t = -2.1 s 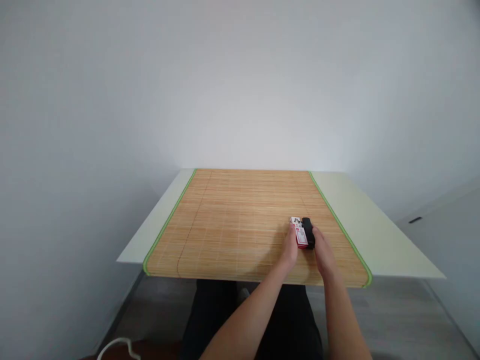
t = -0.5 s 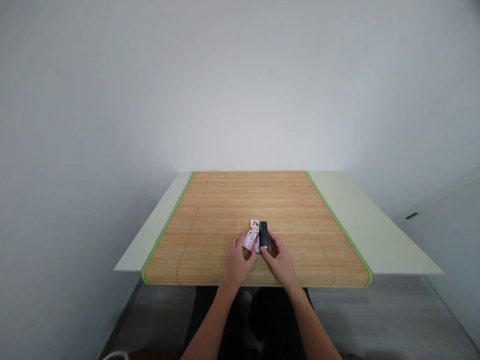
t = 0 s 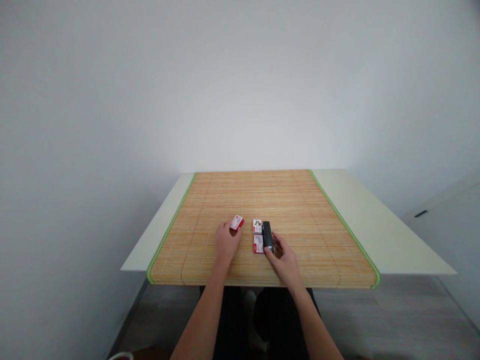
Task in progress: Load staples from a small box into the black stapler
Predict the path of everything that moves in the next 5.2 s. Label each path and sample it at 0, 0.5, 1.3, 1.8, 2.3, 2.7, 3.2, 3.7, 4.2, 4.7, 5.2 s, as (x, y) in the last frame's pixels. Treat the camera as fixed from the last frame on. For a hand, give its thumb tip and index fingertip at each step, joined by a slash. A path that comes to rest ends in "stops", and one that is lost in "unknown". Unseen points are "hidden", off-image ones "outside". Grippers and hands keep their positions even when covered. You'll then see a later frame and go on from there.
black stapler: (268, 236) (268, 235) (267, 236) (262, 224) (262, 224) (260, 223) (273, 223) stops
red and white staple box with sliding tray: (258, 243) (258, 243) (258, 243) (258, 243) (258, 243) (258, 243) (258, 243) (257, 245) (266, 248) (267, 246) (271, 247)
small white box with black print: (257, 226) (257, 226) (256, 210) stops
left hand: (238, 228)/(236, 222) (231, 249)/(226, 241) (257, 215)/(258, 208) (258, 238)/(260, 232) (267, 242)/(261, 228) (266, 243)/(260, 228) (265, 243)/(260, 228) (261, 252)/(253, 237) (259, 255)/(264, 244) (260, 255)/(261, 244) (249, 254)/(253, 244)
right hand: (268, 248)/(273, 233) (267, 249)/(273, 233) (267, 248)/(273, 233) (270, 228)/(263, 220) (269, 227)/(262, 222) (256, 225)/(255, 219) (296, 222)/(293, 216) (305, 222)/(304, 216) (278, 253)/(274, 252) (276, 253)/(271, 240) (279, 253)/(275, 245)

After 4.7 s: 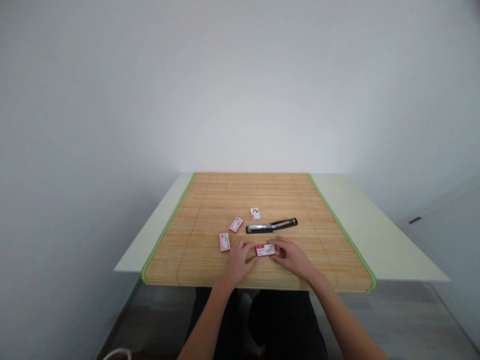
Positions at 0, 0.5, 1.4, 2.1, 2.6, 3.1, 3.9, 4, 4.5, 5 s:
red and white staple box with sliding tray: (265, 250) (269, 250) (269, 251) (269, 251) (259, 251) (251, 251) (267, 250) (265, 250) (259, 249) (260, 250)
left hand: (258, 259)/(259, 247) (247, 257)/(251, 247) (260, 249)/(257, 235) (262, 250)/(257, 235) (254, 260)/(255, 243) (251, 258)/(254, 246) (248, 256)/(250, 247) (250, 256)/(252, 247) (254, 257)/(254, 245) (262, 250)/(258, 233)
right hand: (274, 257)/(269, 243) (277, 257)/(273, 248) (257, 227)/(258, 232) (253, 225)/(253, 229) (254, 245)/(254, 246) (255, 252)/(254, 255) (277, 255)/(273, 247) (273, 255)/(271, 248) (268, 257)/(267, 245) (292, 226)/(293, 215)

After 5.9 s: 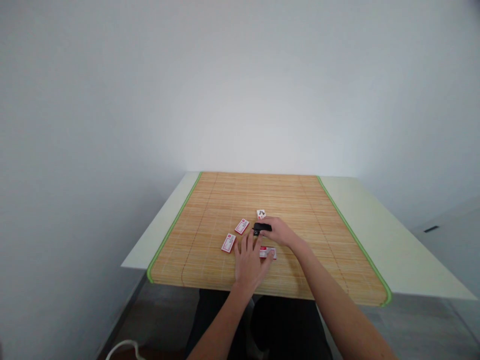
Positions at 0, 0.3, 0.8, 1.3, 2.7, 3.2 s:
black stapler: (264, 229) (266, 230) (273, 234) (274, 234) (269, 235) (226, 228)
red and white staple box with sliding tray: (268, 253) (267, 254) (246, 239) (246, 242) hidden hidden
small white box with black print: (261, 214) (261, 214) (261, 214) (261, 214) (220, 212) (218, 211)
left hand: (272, 252)/(264, 233) (272, 259)/(267, 238) (252, 243)/(249, 230) (253, 228)/(259, 215) (225, 222)/(226, 212) (223, 220)/(225, 211)
right hand: (262, 233)/(255, 226) (270, 233)/(262, 223) (278, 240)/(277, 229) (278, 241)/(277, 230) (274, 245)/(274, 231) (227, 244)/(229, 223)

